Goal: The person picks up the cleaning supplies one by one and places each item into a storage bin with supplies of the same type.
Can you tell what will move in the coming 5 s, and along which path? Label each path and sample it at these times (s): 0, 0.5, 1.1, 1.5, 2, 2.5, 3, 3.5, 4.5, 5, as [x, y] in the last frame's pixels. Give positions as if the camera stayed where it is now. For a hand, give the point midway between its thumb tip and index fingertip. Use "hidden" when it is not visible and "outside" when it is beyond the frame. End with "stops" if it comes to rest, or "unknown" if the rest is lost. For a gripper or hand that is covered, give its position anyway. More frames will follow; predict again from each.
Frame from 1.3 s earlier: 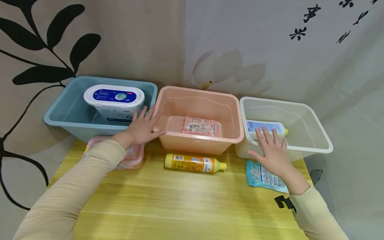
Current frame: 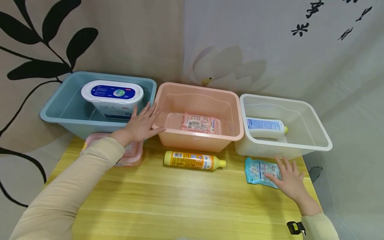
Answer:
light blue refill pouch: [265, 173] [265, 173] [265, 173] [262, 170] [263, 170] [264, 172] [263, 171] [262, 170] [262, 164] [262, 158]
right hand: [267, 164] [260, 169] [255, 173] [255, 174] [257, 173] [259, 175] [259, 174] [258, 172] [259, 167] [260, 161]

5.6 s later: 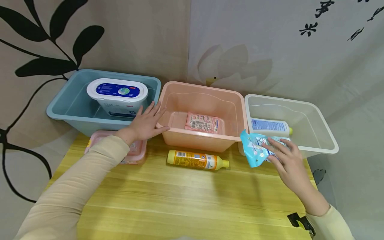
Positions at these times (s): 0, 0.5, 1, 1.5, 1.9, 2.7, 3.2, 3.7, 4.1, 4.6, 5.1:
light blue refill pouch: [263, 147] [249, 134] [236, 123] [223, 113] [216, 112] [214, 114] [212, 115] [205, 128] stops
right hand: [259, 149] [248, 137] [235, 124] [222, 116] [214, 114] [212, 115] [211, 116] [213, 109] [214, 110] [214, 116] [221, 132]

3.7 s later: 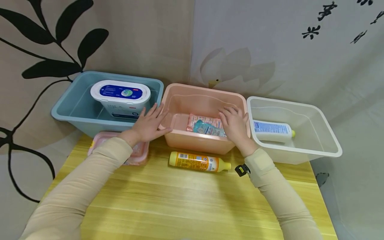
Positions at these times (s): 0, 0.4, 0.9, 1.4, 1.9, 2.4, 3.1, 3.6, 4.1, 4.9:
right hand: [215, 111] [216, 112] [216, 118] [224, 134] [230, 148] [228, 158] [220, 164] [215, 164] [212, 164] [212, 166]

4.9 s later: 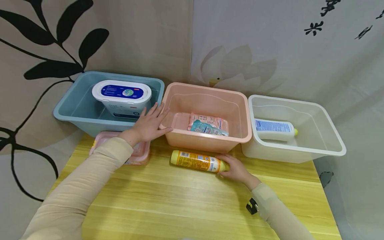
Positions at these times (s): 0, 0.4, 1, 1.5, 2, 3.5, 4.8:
yellow dish soap bottle: [200, 162] [203, 162] [204, 161] [205, 163] [212, 163] [240, 138] hidden
right hand: [213, 165] [217, 164] [218, 161] [219, 160] [231, 158] [270, 138] unknown

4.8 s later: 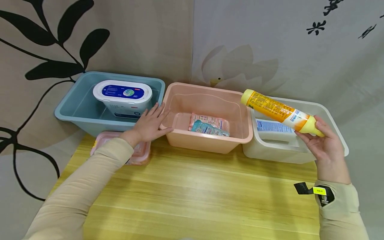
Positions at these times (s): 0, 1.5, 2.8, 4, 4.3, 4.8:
yellow dish soap bottle: hidden [288, 121] [284, 119] [285, 114] [278, 118] [278, 118]

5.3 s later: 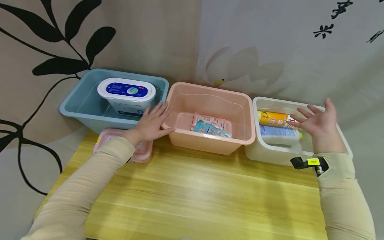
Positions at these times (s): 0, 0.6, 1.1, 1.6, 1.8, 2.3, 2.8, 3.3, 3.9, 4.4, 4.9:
left hand: [170, 118] [161, 127] [152, 137] [140, 144] [135, 147] [128, 149] [126, 147] [125, 150] [133, 156] [136, 157] [138, 156]
right hand: [312, 102] [285, 104] [251, 123] [240, 131] unknown

